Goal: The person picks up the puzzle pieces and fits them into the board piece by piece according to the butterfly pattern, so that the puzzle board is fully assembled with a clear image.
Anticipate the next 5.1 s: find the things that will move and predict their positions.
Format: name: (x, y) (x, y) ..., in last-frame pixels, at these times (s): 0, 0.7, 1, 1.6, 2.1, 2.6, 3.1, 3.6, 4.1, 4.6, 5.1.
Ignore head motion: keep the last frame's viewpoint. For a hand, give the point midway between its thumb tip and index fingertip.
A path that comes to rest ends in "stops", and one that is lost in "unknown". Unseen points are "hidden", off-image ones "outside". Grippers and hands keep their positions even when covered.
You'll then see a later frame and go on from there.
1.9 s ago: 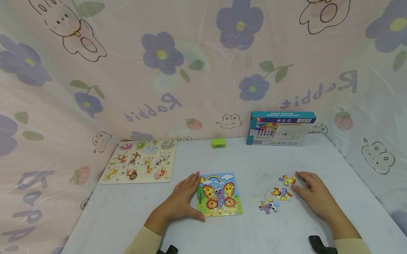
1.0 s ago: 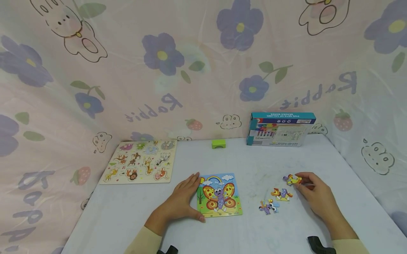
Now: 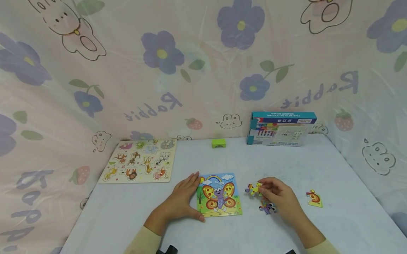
yellow spotted wing puzzle piece: (254, 189) (228, 189) stops
right hand: (261, 187) (235, 190) (235, 191) (224, 209) (224, 209) (225, 203) (247, 190) (284, 179) (274, 192) (269, 209) (266, 207)

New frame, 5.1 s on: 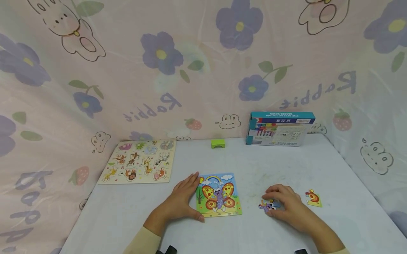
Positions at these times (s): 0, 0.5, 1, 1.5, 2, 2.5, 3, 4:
purple butterfly head puzzle piece: (268, 205) (267, 202) (264, 194) (246, 200) (229, 199) (217, 195) (214, 192) (212, 192)
right hand: (266, 207) (263, 203) (263, 195) (248, 196) (233, 197) (225, 192) (224, 189) (216, 209)

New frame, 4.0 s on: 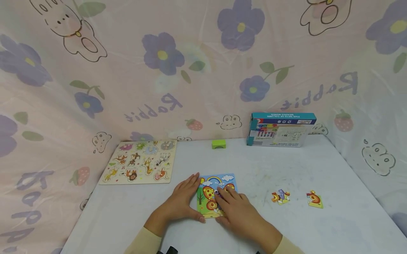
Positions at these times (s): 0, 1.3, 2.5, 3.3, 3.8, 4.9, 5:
purple butterfly body puzzle piece: (280, 196) (280, 196) (280, 197) (274, 194) (255, 200) (217, 206) (217, 206)
right hand: (217, 210) (261, 190) (283, 200) (281, 198) (264, 199) (227, 206) (226, 206)

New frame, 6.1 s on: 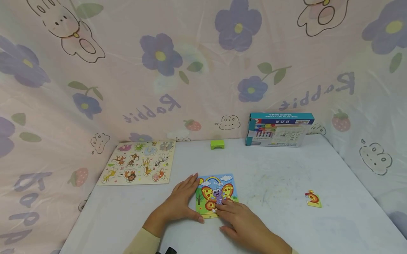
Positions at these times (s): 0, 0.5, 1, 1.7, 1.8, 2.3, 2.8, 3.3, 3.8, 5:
orange wing corner puzzle piece: (313, 199) (313, 199) (313, 199) (313, 199) (313, 199) (313, 199) (314, 199) (304, 196) (267, 200) (230, 206)
right hand: (220, 222) (219, 221) (242, 200) (319, 179) (327, 179) (323, 185) (316, 198) (310, 195) (273, 197) (231, 209)

